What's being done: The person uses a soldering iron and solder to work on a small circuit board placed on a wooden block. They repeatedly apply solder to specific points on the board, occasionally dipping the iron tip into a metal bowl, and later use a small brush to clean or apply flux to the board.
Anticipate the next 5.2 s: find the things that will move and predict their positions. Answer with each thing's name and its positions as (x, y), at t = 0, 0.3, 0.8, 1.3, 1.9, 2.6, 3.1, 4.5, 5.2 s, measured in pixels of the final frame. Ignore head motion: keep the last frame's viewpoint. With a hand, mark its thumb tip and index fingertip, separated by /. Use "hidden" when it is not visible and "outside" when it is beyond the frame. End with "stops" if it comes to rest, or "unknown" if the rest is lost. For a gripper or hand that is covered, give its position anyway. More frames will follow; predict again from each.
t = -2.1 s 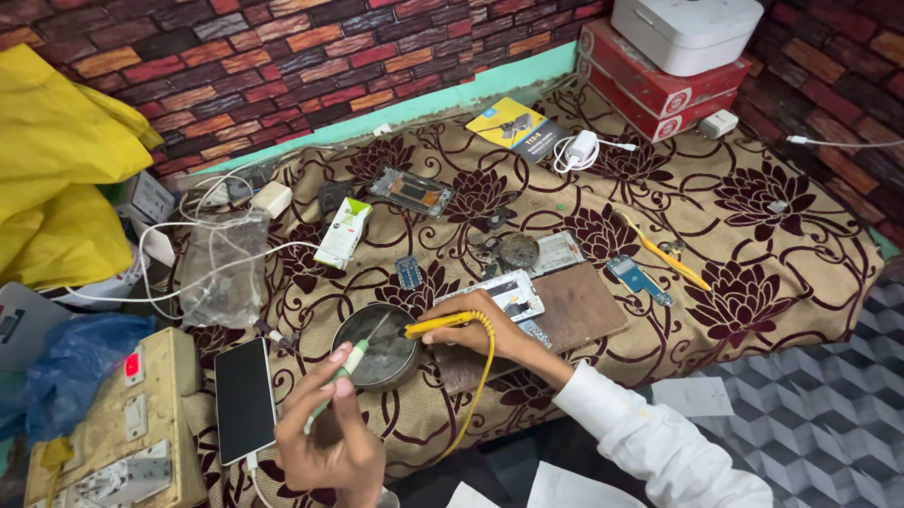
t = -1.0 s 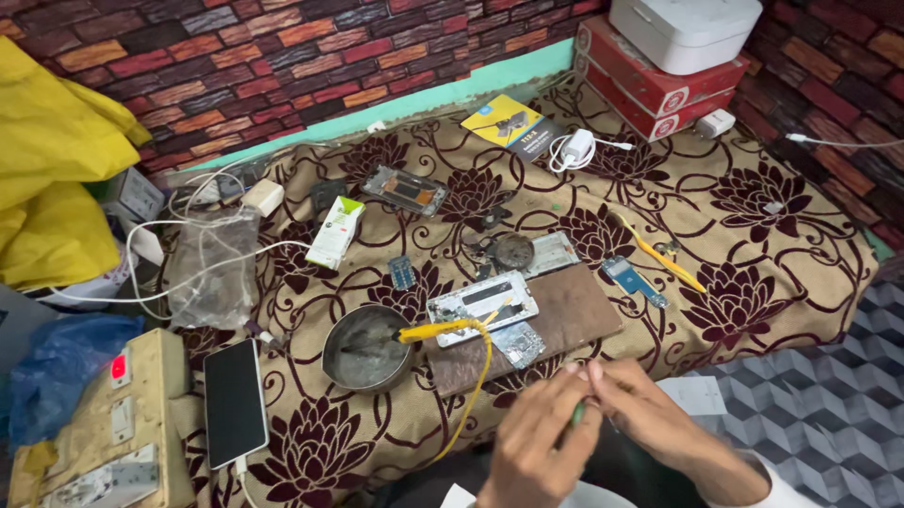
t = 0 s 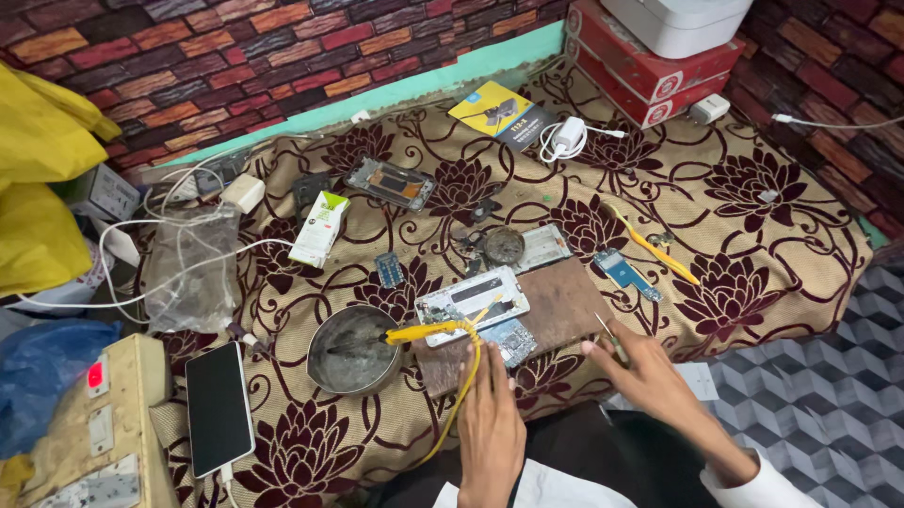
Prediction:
green and white screwdriver: (617, 349) (607, 347) hidden hidden (604, 289) (557, 284) stops
blue phone circuit board: (508, 341) (534, 322) (530, 312) (519, 320) (529, 339) (521, 317) (523, 314) (523, 318) (521, 323)
white phone frame: (472, 305) (482, 312) (470, 301) (442, 293) stops
yellow toothbrush: (653, 248) (653, 248) (653, 248) (653, 248) (653, 248) (640, 238) (632, 245) (561, 350) (568, 345)
left hand: (507, 387)/(486, 344) (527, 373)/(522, 334) (520, 355)/(512, 310) (508, 360)/(499, 305) (507, 355)/(501, 320) (521, 347)/(501, 339) (523, 351)/(509, 326) (515, 365)/(515, 334) (514, 363)/(511, 323)
right hand: (590, 349)/(603, 342) (572, 374)/(599, 352) (547, 351)/(558, 292) (541, 353)/(557, 315) (610, 305)/(592, 270) (642, 239)/(642, 226) (660, 265)/(647, 250) (590, 396)/(578, 354) (603, 393)/(579, 341)

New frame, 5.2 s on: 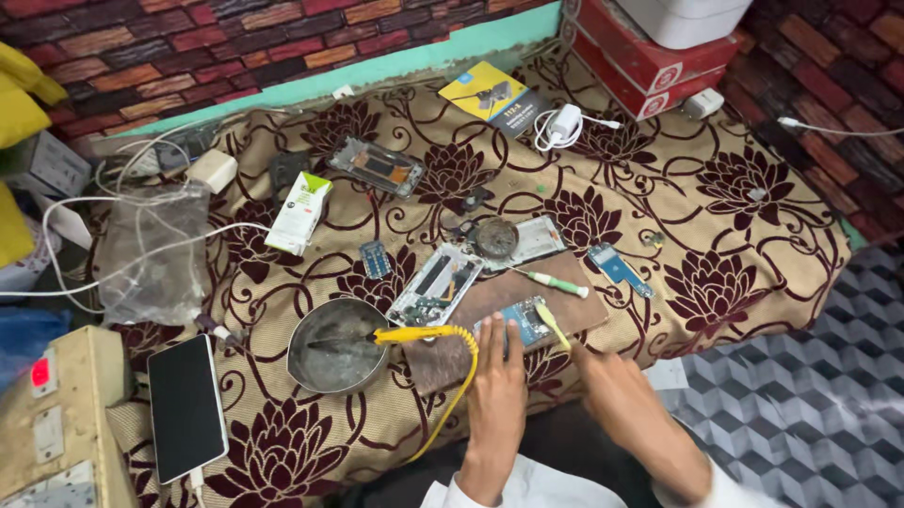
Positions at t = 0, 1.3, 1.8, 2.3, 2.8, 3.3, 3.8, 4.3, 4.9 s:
yellow toothbrush: (568, 344) (571, 353) (575, 376) (569, 359) (573, 346) (567, 330) (575, 332) (566, 341) (565, 338)
left hand: (509, 362)/(507, 320) (507, 360)/(507, 325) (510, 356)/(510, 326) (510, 361)/(510, 326) (509, 358)/(509, 325) (527, 367)/(514, 336) (547, 379)/(540, 340) stops
right hand: (598, 393)/(575, 339) (592, 384)/(574, 347) (601, 413)/(583, 367) (591, 400)/(575, 356) (596, 380)/(586, 361) (584, 363)/(576, 342) (589, 361)/(580, 333) (589, 386)/(568, 326) (591, 381)/(560, 325)

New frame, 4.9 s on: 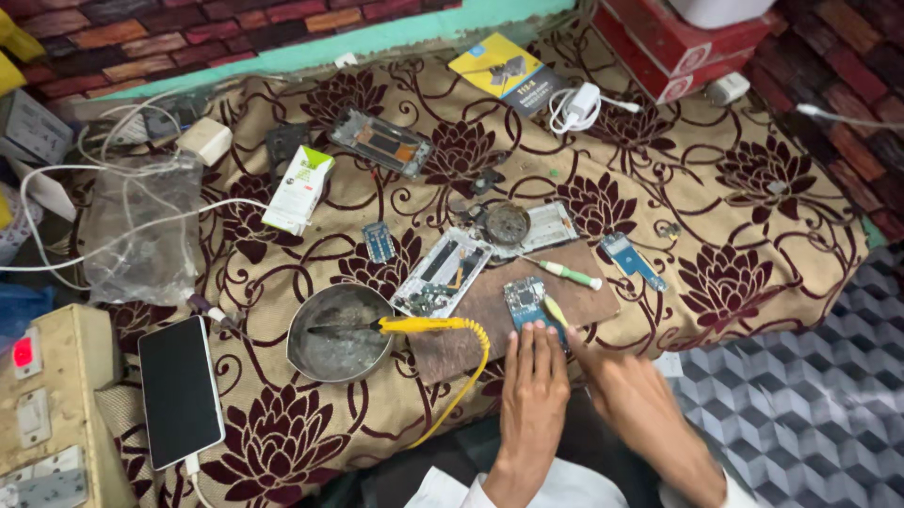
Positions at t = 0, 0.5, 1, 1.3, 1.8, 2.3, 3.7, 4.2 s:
yellow toothbrush: (572, 336) (561, 323) (553, 311) (563, 337) (564, 337) (561, 334) stops
right hand: (595, 379)/(566, 321) (583, 366)/(560, 314) (568, 356)/(552, 301) (591, 384)/(560, 318) (590, 384)/(558, 320) (585, 377)/(557, 318) (579, 358)/(553, 317) (581, 365)/(554, 330)

